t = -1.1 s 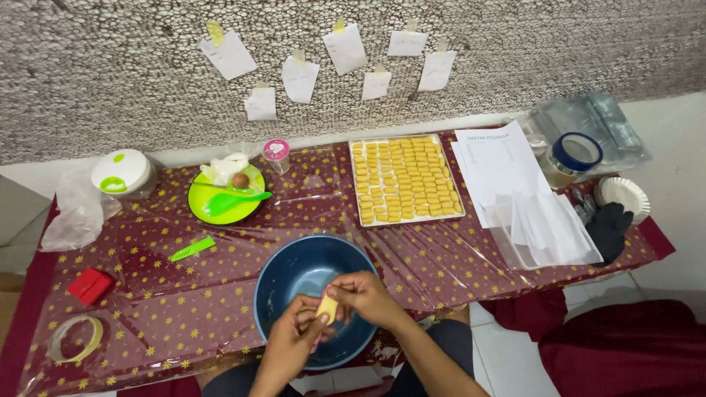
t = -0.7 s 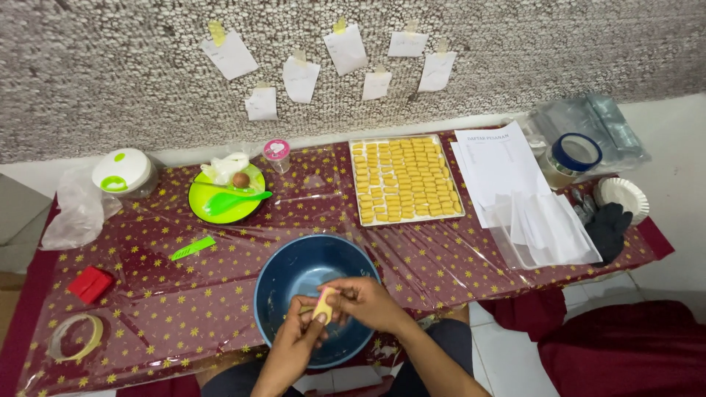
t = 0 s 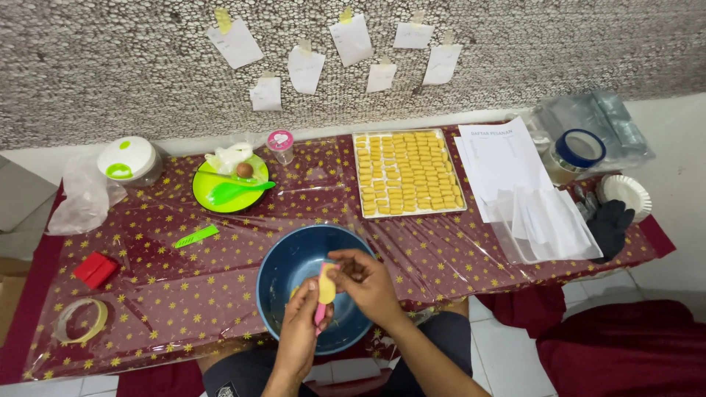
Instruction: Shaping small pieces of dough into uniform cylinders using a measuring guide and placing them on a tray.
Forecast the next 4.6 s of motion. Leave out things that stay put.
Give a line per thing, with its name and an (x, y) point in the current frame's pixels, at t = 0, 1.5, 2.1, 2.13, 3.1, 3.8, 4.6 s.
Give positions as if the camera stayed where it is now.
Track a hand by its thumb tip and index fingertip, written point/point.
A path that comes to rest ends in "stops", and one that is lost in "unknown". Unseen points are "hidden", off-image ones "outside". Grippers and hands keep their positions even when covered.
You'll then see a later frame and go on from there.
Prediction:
pink plastic dough guide: (324, 293) (336, 285) (340, 290) (340, 290) (342, 294) (342, 299) (339, 302)
small yellow dough piece: (327, 286) (337, 270) (343, 272) (344, 272) (353, 274) (351, 283) (352, 285)
left hand: (315, 282)/(333, 279) (321, 285)/(335, 266) (344, 310)/(340, 272) (343, 309)/(342, 272) (335, 312)/(343, 281) (336, 315)/(348, 288) (329, 315)/(344, 292)
right hand: (330, 273)/(328, 259) (337, 290)/(338, 286) (338, 288)/(344, 271) (338, 287)/(344, 265) (333, 281)/(337, 258) (339, 275)/(343, 258) (343, 264)/(341, 265)

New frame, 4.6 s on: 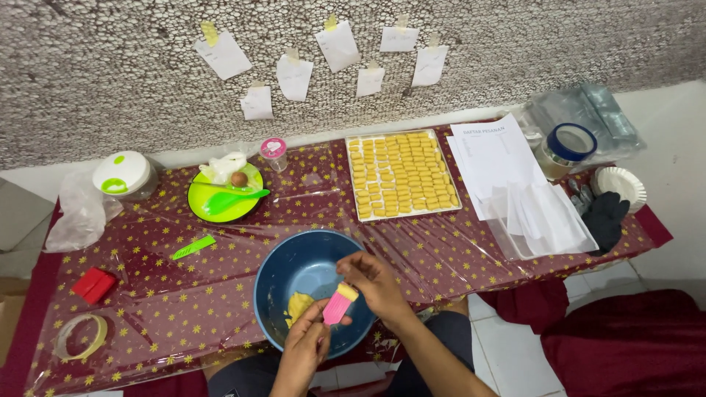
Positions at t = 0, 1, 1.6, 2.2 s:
pink plastic dough guide: (335, 309) (331, 301) (299, 302) (290, 295)
small yellow dough piece: (347, 291) (343, 276) (367, 183) hidden
left hand: (326, 322)/(340, 298) (322, 317)/(333, 294) (293, 323)/(304, 299) (286, 311)/(294, 290)
right hand: (338, 270)/(336, 272) (342, 281)/(337, 274) (361, 183)/(363, 181) (360, 186)/(357, 179)

